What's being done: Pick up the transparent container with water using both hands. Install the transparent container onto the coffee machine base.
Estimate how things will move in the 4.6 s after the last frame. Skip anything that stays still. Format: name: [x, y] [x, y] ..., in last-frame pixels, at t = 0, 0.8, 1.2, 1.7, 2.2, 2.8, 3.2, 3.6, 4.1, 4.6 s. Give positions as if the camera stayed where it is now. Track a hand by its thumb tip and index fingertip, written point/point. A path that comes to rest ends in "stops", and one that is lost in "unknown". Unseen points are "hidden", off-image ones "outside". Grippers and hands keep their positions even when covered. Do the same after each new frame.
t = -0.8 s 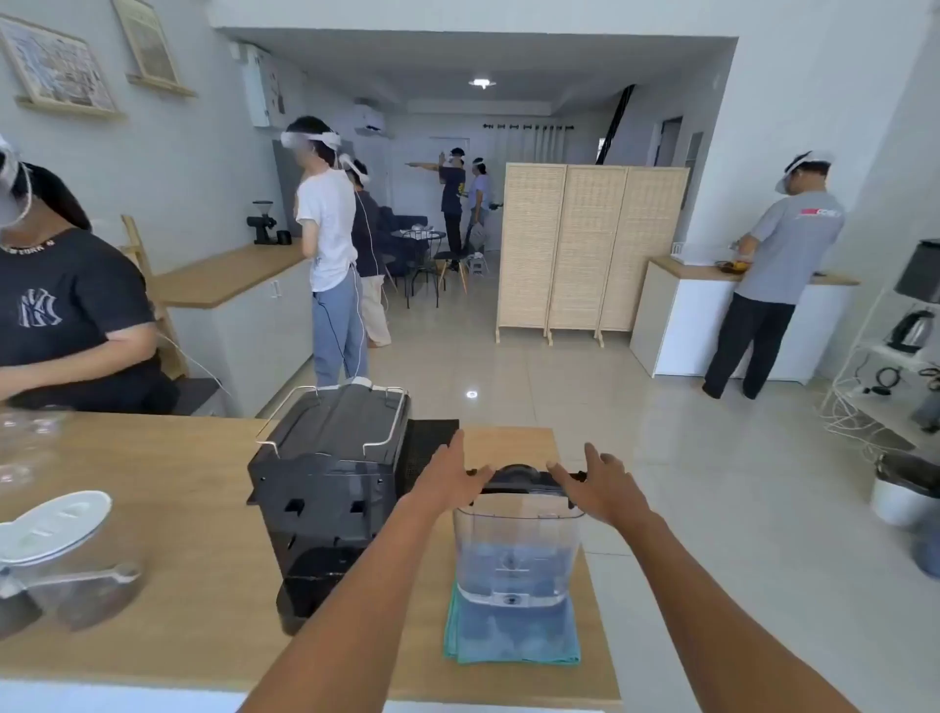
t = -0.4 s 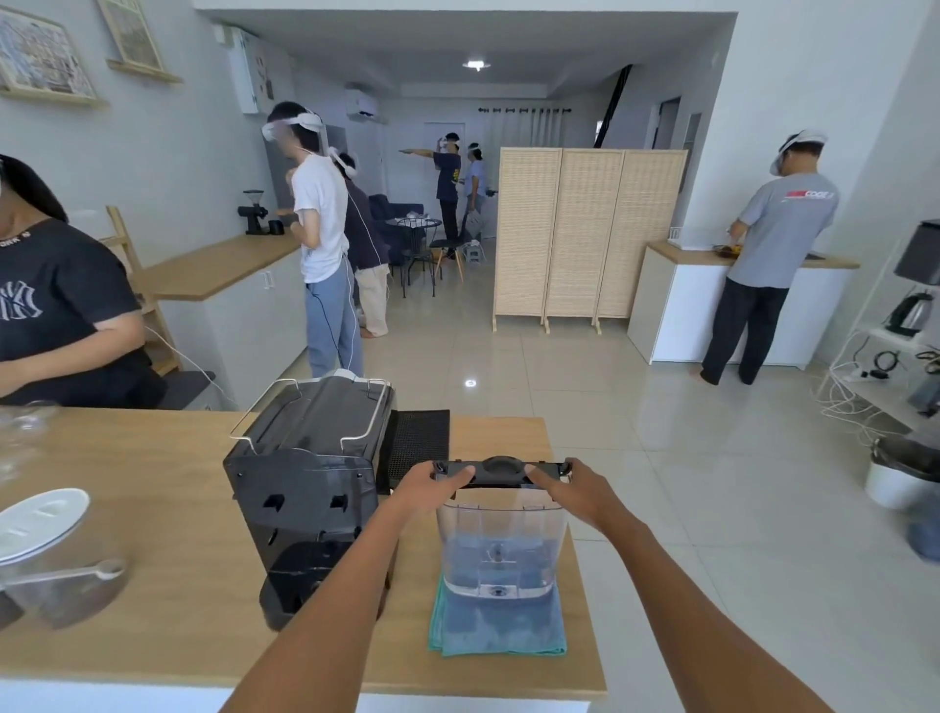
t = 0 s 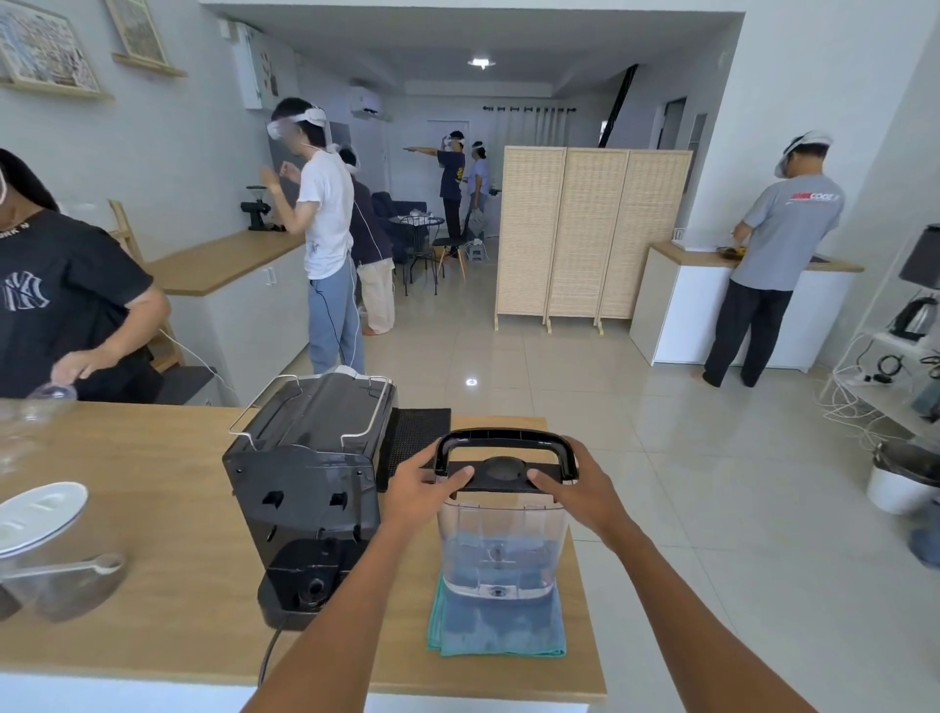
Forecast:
transparent water tank with black lid: [502, 529] [501, 527] [503, 527] [503, 533] [501, 532] [492, 529] [432, 520] [313, 524] [261, 524] [269, 524]
left hand: [475, 471]/[456, 443] [467, 464]/[442, 449] [460, 432]/[453, 450] [471, 464]/[454, 436] [488, 523]/[456, 454] [472, 524]/[439, 449] [404, 524]/[376, 434] [281, 513]/[260, 428] [238, 511]/[220, 432] [248, 506]/[222, 436]
right hand: [530, 472]/[550, 441] [541, 447]/[554, 427] [542, 430]/[553, 426] [539, 470]/[563, 442] [522, 518]/[555, 452] [517, 528]/[551, 446] [466, 531]/[503, 432] [351, 530]/[405, 434] [283, 516]/[357, 431] [292, 511]/[354, 435]

